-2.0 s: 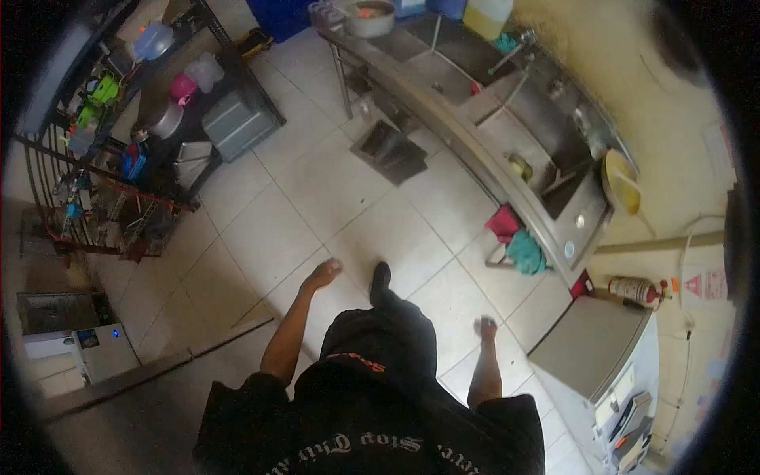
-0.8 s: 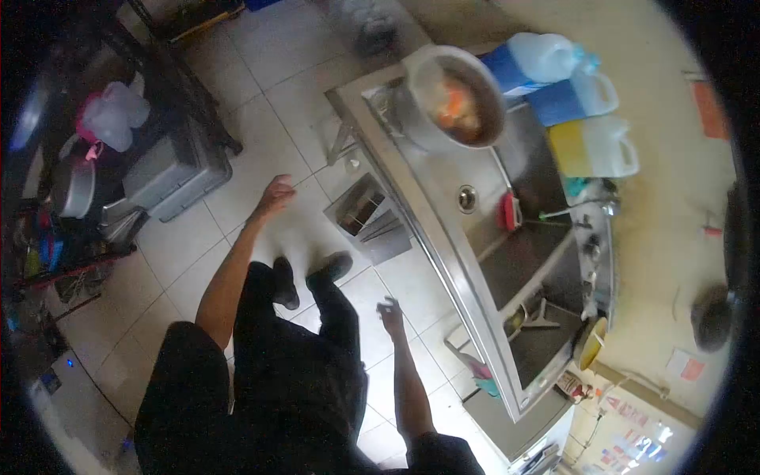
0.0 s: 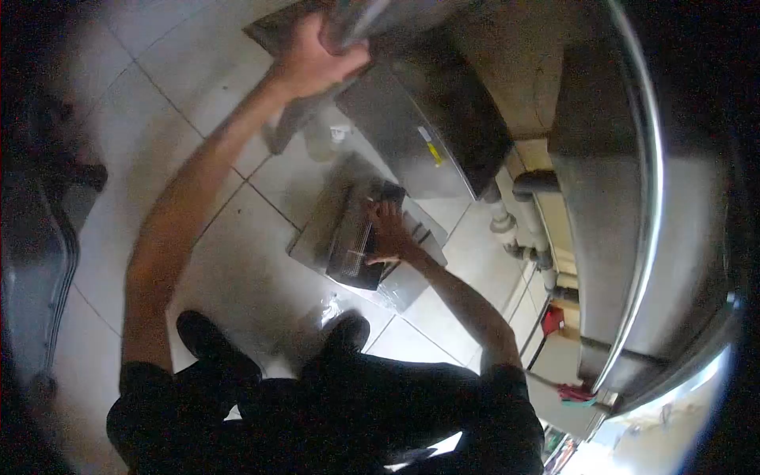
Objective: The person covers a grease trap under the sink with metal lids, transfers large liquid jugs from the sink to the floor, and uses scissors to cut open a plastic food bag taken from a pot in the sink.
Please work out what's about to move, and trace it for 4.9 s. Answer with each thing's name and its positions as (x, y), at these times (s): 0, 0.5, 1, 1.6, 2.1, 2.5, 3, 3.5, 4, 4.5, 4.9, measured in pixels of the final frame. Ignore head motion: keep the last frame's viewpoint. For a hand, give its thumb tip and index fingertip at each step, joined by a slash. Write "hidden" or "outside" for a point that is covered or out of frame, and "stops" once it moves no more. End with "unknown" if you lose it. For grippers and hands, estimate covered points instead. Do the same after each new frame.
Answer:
metal strainer basket: (360, 232) (482, 152) (484, 157) (470, 164) hidden hidden hidden hidden hidden hidden hidden
steel baffle plate: (410, 275) (410, 275) (410, 275) (410, 275) (411, 274) (416, 287) (512, 235) (512, 138) (508, 141) (509, 136) (507, 132)
left hand: (367, 47)/(363, 27) (364, 41)/(356, 33) (361, 41)/(353, 37) (370, 40)/(351, 35) (358, 42)/(355, 32) (358, 39)/(348, 37) (364, 43)/(346, 37) (354, 39)/(333, 30) stops
right hand: (370, 262)/(366, 203) (503, 184)/(537, 120) (492, 147)/(514, 115) (484, 156)/(492, 139) (386, 292)/(389, 288) (383, 305)/(392, 303) (516, 271)/(522, 258) (538, 144)/(534, 138) (534, 148)/(530, 142) (537, 143)/(530, 138) (517, 149)/(520, 135)

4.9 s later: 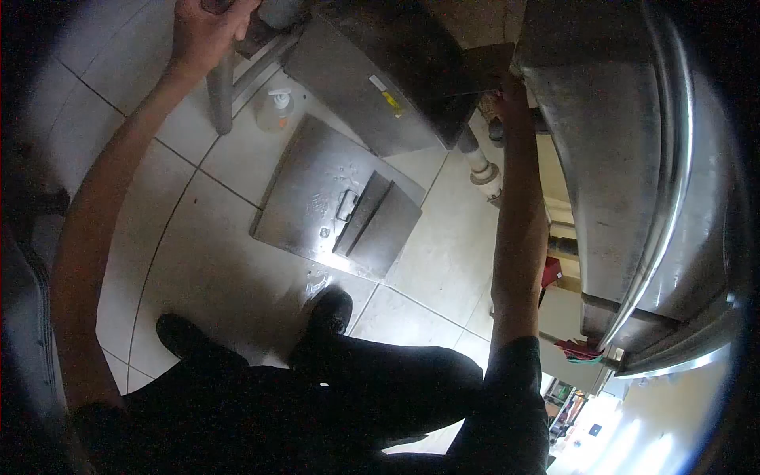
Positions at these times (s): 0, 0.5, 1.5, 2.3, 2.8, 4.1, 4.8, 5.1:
steel baffle plate: (385, 230) (385, 230) (385, 230) (388, 266) (433, 232) (399, 26) (395, 30) (391, 29)
left hand: outside outside outside outside outside outside/(245, 8) outside outside
right hand: (488, 88)/(489, 72) (484, 80)/(484, 75) (377, 203)/(388, 200) (372, 289)/(370, 277) (444, 275)/(448, 274) (444, 45)/(437, 45) (434, 48)/(434, 45) (432, 46)/(433, 46)

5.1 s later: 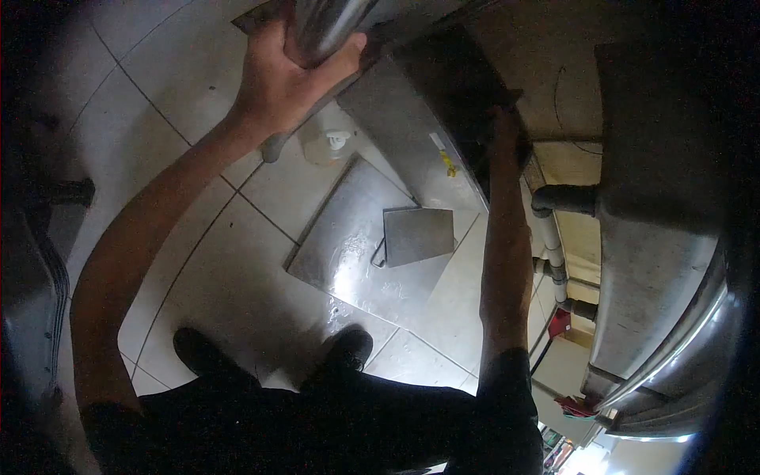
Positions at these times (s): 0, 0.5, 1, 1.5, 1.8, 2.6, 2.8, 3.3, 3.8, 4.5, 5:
steel baffle plate: (487, 115) (487, 116) (491, 116) (486, 117) (486, 112) (510, 144) (510, 144) hidden hidden hidden hidden
steel baffle plate: (419, 236) (419, 236) (419, 236) (419, 236) (419, 236) (419, 236) (419, 236) (424, 237) (410, 257) (410, 259) (518, 133)
right hand: (494, 106)/(493, 104) (486, 101)/(498, 96) (488, 99)/(491, 96) (473, 105)/(481, 94) (477, 99)/(477, 100) (470, 110)/(480, 98) (497, 171)/(492, 175) (404, 263)/(400, 253) (394, 289)/(396, 279) (401, 276)/(410, 277) (566, 139)/(559, 125)

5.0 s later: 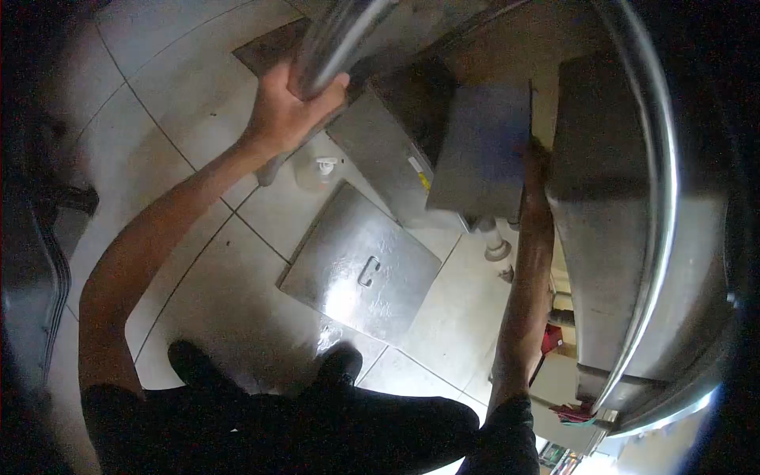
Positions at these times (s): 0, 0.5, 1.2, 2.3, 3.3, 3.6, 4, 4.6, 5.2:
steel baffle plate: (482, 152) (456, 100) (453, 97) (453, 93) (451, 98) (446, 97) (444, 96) (445, 95) (445, 116)
left hand: (345, 85)/(329, 73) (342, 84)/(330, 55) (343, 86)/(333, 57) (338, 87)/(326, 61) stops
right hand: (526, 153)/(520, 142) (495, 81)/(492, 82) (467, 89)/(476, 82) (486, 76)/(484, 85) (490, 78)/(485, 82) (492, 76)/(485, 82) (484, 75)/(481, 82) (484, 75)/(484, 82) (444, 122)/(454, 112)

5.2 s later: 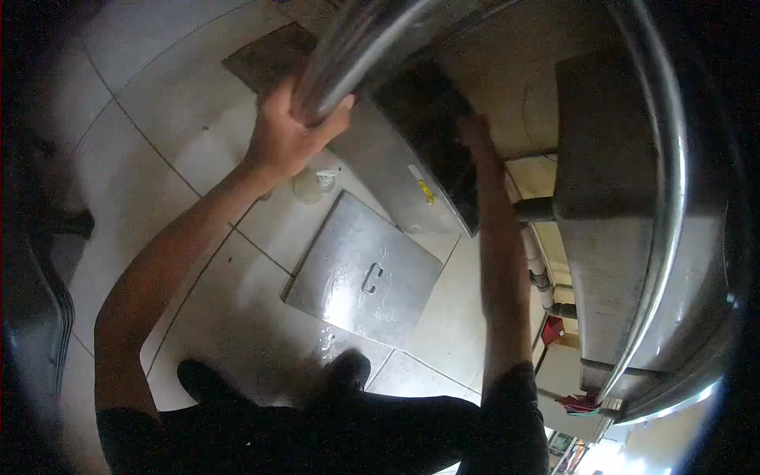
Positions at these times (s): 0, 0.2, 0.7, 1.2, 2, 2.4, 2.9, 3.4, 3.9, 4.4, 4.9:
steel grease trap lid with handle: (365, 274) (365, 274) (365, 274) (365, 274) (365, 274) (365, 274) (399, 305) (448, 309) (450, 185) (430, 124) (449, 135)
left hand: (350, 107)/(335, 80) (345, 107)/(330, 92) (341, 109)/(326, 96) (347, 102)/(328, 82) (341, 96)/(322, 91) (350, 94)/(332, 105) (356, 103)/(333, 100) (364, 101)/(332, 110) (353, 103)/(331, 106) (323, 245)/(286, 216) (342, 185)/(325, 167)
right hand: (441, 127)/(452, 117) (418, 131)/(432, 120) (457, 121)/(478, 113) (461, 118)/(478, 104) (375, 257)/(384, 260) (363, 265)/(363, 268) (405, 308)/(402, 311) (493, 295)/(485, 317) (513, 177)/(505, 187) (477, 119)/(476, 125) (479, 116)/(480, 116)

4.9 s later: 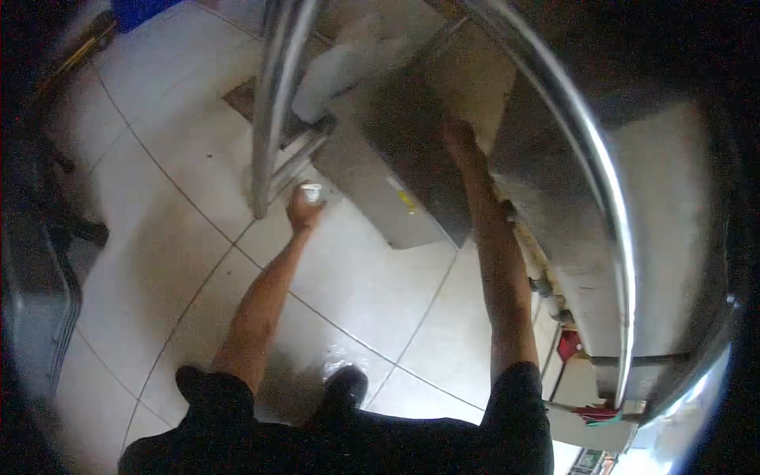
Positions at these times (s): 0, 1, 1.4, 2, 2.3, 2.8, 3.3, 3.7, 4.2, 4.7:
steel grease trap lid with handle: (427, 148) (554, 152) hidden hidden hidden hidden hidden hidden hidden hidden
small pump soap bottle: (309, 199) (385, 102) hidden hidden hidden hidden hidden hidden hidden hidden
aluminium pot: hidden hidden hidden hidden hidden hidden hidden (697, 118) (589, 187) (598, 193)
clear plastic bag of food: hidden hidden hidden hidden hidden hidden hidden hidden (603, 174) (659, 150)
left hand: (328, 201)/(312, 185) (381, 136)/(368, 102) outside unknown
right hand: (448, 124)/(451, 125) (506, 316)/(512, 278) unknown

